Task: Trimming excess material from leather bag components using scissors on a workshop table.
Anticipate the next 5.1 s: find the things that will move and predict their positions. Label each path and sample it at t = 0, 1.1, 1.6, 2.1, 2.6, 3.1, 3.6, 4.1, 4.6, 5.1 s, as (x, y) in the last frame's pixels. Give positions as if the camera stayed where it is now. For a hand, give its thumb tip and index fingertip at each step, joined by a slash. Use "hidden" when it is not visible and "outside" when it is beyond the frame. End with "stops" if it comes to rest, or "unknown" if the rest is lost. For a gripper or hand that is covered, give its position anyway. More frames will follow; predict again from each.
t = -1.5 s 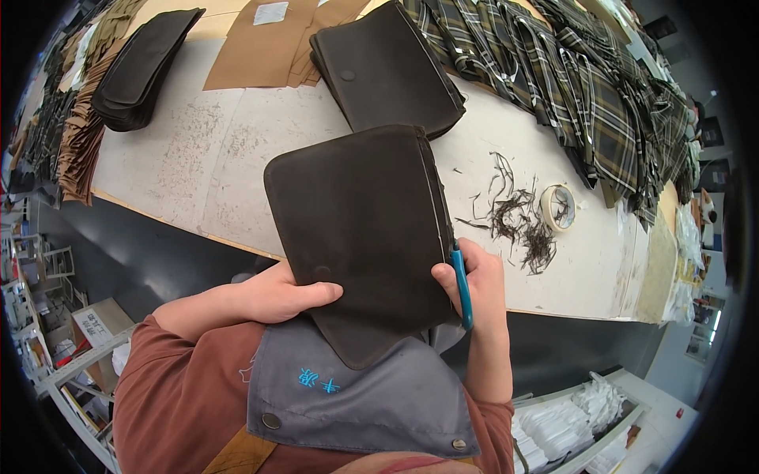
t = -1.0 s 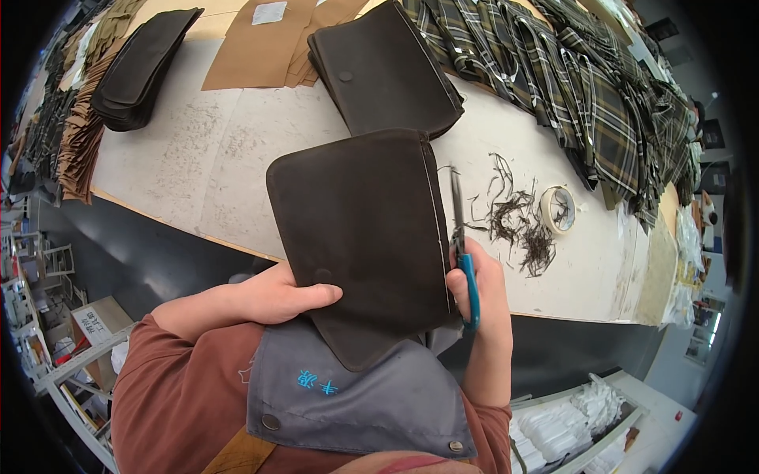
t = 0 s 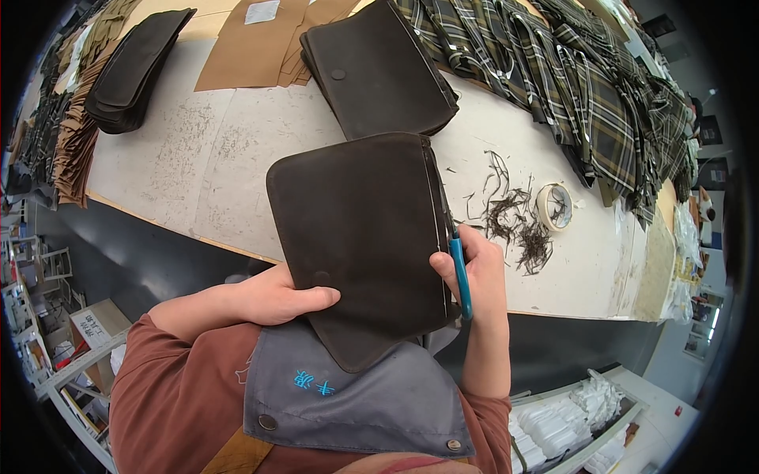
teal-handled scissors: (453, 233) (455, 217) (454, 216) (505, 237) (524, 253) (515, 258) (514, 260) (445, 250) stops
dark leather bag flap: (361, 243) (366, 244) (362, 244) (333, 208) (346, 278) (344, 288) (345, 292) (331, 298) (324, 287) (322, 286)
left hand: (335, 296)/(356, 279) (340, 298)/(358, 281) (335, 296)/(354, 280) (317, 275)/(334, 243) (245, 184)/(300, 201) (273, 182)/(307, 206) (292, 198)/(327, 208) (317, 219)/(340, 232) (319, 208)/(349, 224) (322, 208)/(349, 225)
right hand: (420, 258)/(461, 263) (420, 239)/(464, 250) (419, 239)/(462, 254) (448, 258)/(470, 250) (466, 281)/(486, 265) (456, 285)/(478, 270) (458, 291)/(476, 273) (428, 321)/(458, 251) (429, 315)/(463, 259) (428, 317)/(475, 260)

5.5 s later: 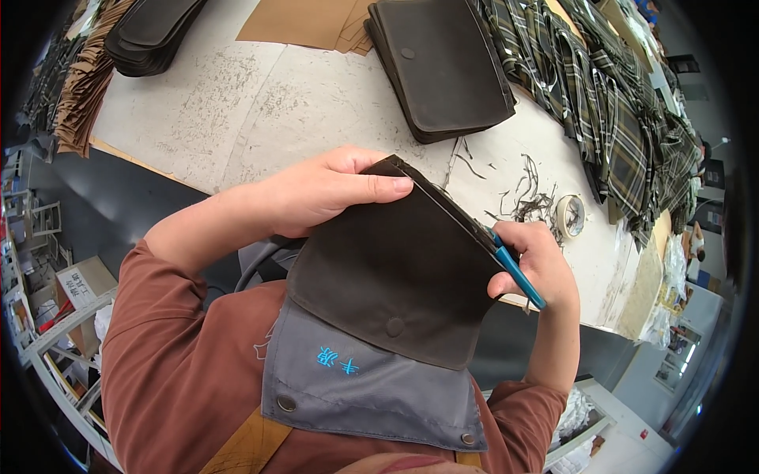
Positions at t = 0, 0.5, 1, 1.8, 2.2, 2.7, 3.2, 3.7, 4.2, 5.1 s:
teal-handled scissors: (492, 241) (492, 237) (485, 234) (528, 226) (531, 248) (521, 273) (502, 292) (500, 292) (501, 290) (532, 268)
dark leather bag flap: (396, 263) (396, 265) (399, 266) (404, 262) (396, 292) (388, 314) (384, 314) (384, 312) (387, 310) (393, 309)
left hand: (412, 184)/(428, 202) (413, 186)/(428, 200) (419, 193)/(434, 208) (392, 179)/(406, 191) (379, 145)/(403, 203) (388, 253)/(424, 269) (393, 256)/(419, 268) (401, 256)/(426, 270) (406, 253)/(434, 268) (398, 251)/(426, 262)
right hand: (482, 299)/(515, 256) (479, 298)/(510, 253) (470, 291)/(504, 245) (498, 270)/(525, 247) (491, 287)/(511, 274) (483, 313)/(503, 295) (496, 349)/(512, 294) (499, 346)/(517, 298) (499, 345)/(527, 299) (525, 324)/(523, 291)

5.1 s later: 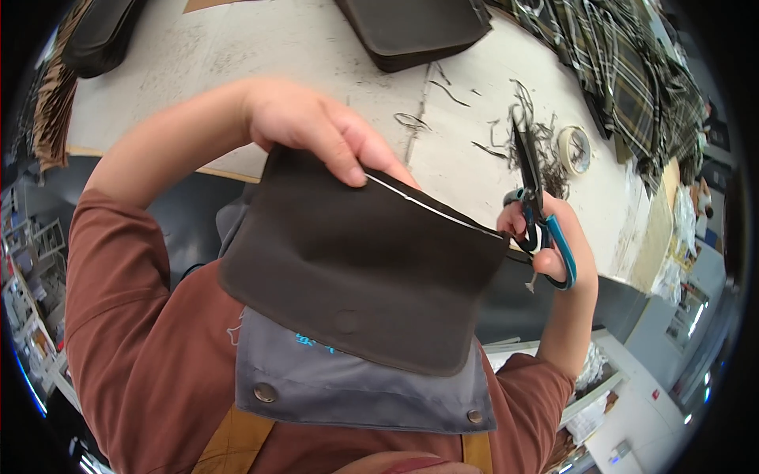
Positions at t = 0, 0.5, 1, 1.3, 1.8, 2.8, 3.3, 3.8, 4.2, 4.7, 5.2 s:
teal-handled scissors: (531, 204) (545, 202) (549, 215) (538, 208) (541, 219) (518, 234) (504, 233) (502, 232) (496, 234) (495, 231) (501, 228)
left hand: (356, 189)/(400, 202) (362, 186)/(400, 194) (421, 212)/(446, 220) (450, 219)/(433, 227) (450, 178)/(432, 204) (398, 226)/(415, 239) (396, 223)/(404, 239) (396, 224)/(395, 234) (393, 225)/(393, 232) stops
right hand: (526, 273)/(524, 233) (495, 239)/(510, 231) (493, 244)/(508, 236) (484, 242)/(499, 231) (483, 245)/(500, 237) (511, 283)/(525, 233) (503, 287)/(521, 232) (502, 288)/(525, 233) (496, 289)/(522, 235) (497, 289)/(526, 239) (497, 277)/(530, 235)

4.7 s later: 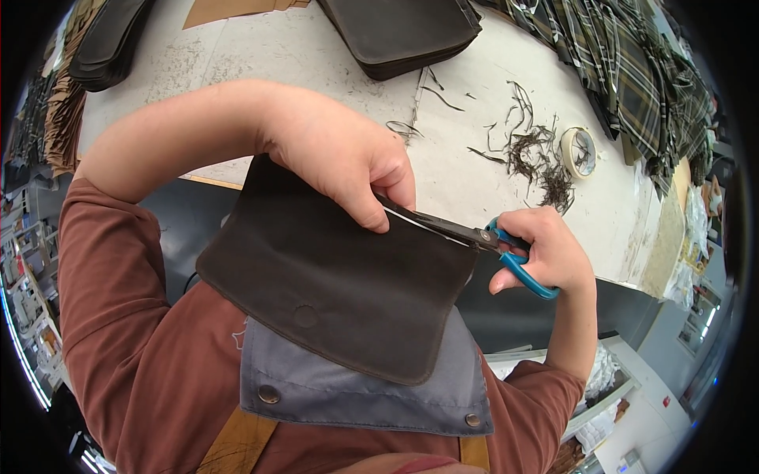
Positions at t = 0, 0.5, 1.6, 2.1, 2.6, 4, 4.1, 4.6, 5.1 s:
teal-handled scissors: (490, 239) (497, 237) (511, 205) (527, 208) (527, 206) (440, 189) (440, 189) (446, 192) (445, 192)
dark leather bag flap: (337, 270) (335, 271) (325, 235) (340, 245) (349, 250) stops
left hand: (377, 231)/(375, 238) (376, 232)/(376, 239) (180, 174)/(267, 172) (193, 158)/(276, 163) (326, 121)/(332, 159) (342, 174)/(369, 174) (341, 173)/(368, 174) (347, 172)/(373, 173) (350, 169)/(374, 173)
right hand: (489, 299)/(524, 247) (491, 287)/(528, 243) (458, 239)/(481, 233) (474, 239)/(493, 230) (474, 236)/(494, 228) (426, 233)/(460, 198) (425, 234)/(462, 201) (428, 233)/(467, 211) (426, 236)/(472, 211)

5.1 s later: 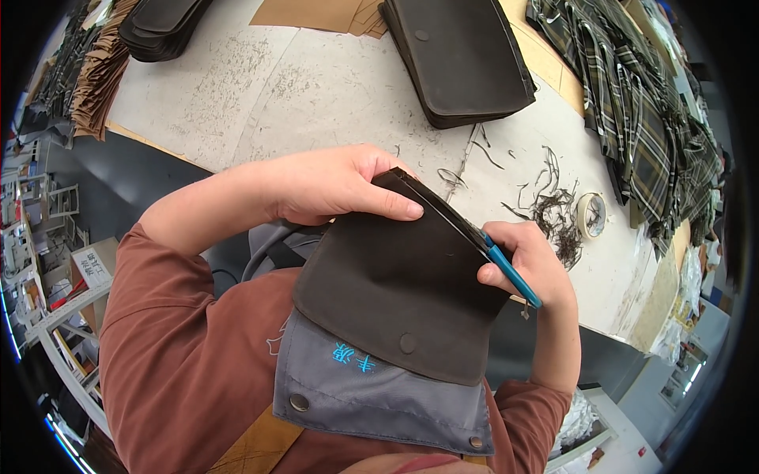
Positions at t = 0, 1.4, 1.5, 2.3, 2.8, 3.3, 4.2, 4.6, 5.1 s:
teal-handled scissors: (485, 242) (504, 232) (504, 233) (552, 245) (583, 250) (563, 258) (564, 264) (561, 265) (559, 268)
dark leather bag flap: (402, 284) (394, 303) (395, 304) (430, 264) (393, 130) (369, 121) outside outside outside
left hand: (421, 213)/(432, 217) (437, 261)/(434, 233) (450, 241)/(443, 225) (415, 166)/(406, 179) (278, 87)/(305, 76) (255, 96)/(286, 81) (133, 17)/(126, 18) (351, 137)/(363, 119) (419, 158)/(422, 149)
right hand: (467, 278)/(502, 260) (477, 273)/(487, 267) (477, 274)/(488, 269) (509, 269)/(516, 261) (567, 243)/(555, 243) (548, 250)/(535, 253) (549, 257)/(533, 259) (544, 255)/(535, 259) (535, 260)/(525, 263)

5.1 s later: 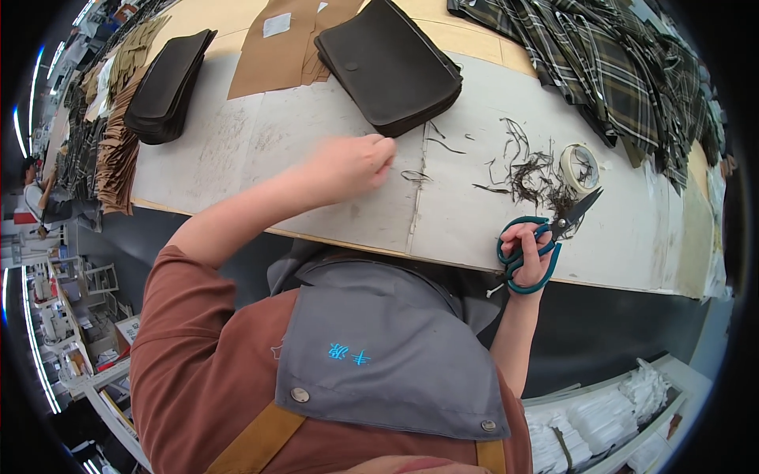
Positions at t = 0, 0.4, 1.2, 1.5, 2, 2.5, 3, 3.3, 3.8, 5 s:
teal-handled scissors: (555, 230) (554, 234) (551, 234) (552, 231) (548, 234) (543, 223) (534, 214) (524, 202) (453, 60) (552, 192)
dark leather bag flap: (389, 62) (389, 62) (389, 62) (389, 62) (389, 62) (389, 62) (389, 62) (389, 62) (392, 53) (364, 178)
left hand: (384, 169)/(384, 161) (481, 187)/(480, 139) (406, 173)/(410, 167) (477, 169)/(483, 165) (405, 139)/(411, 103) (390, 126)/(389, 100) (385, 125)/(392, 101) (384, 123)/(397, 108) (384, 59)/(386, 48) (263, 125)/(298, 118)
right hand: (528, 230)/(519, 236) (523, 234)/(515, 240) (519, 235)/(513, 241) (520, 234)/(514, 239) (516, 237)/(511, 242) (517, 228)/(511, 236) (508, 217)/(504, 225) (488, 202)/(495, 203) (425, 87)/(439, 57) (473, 213)/(505, 198)

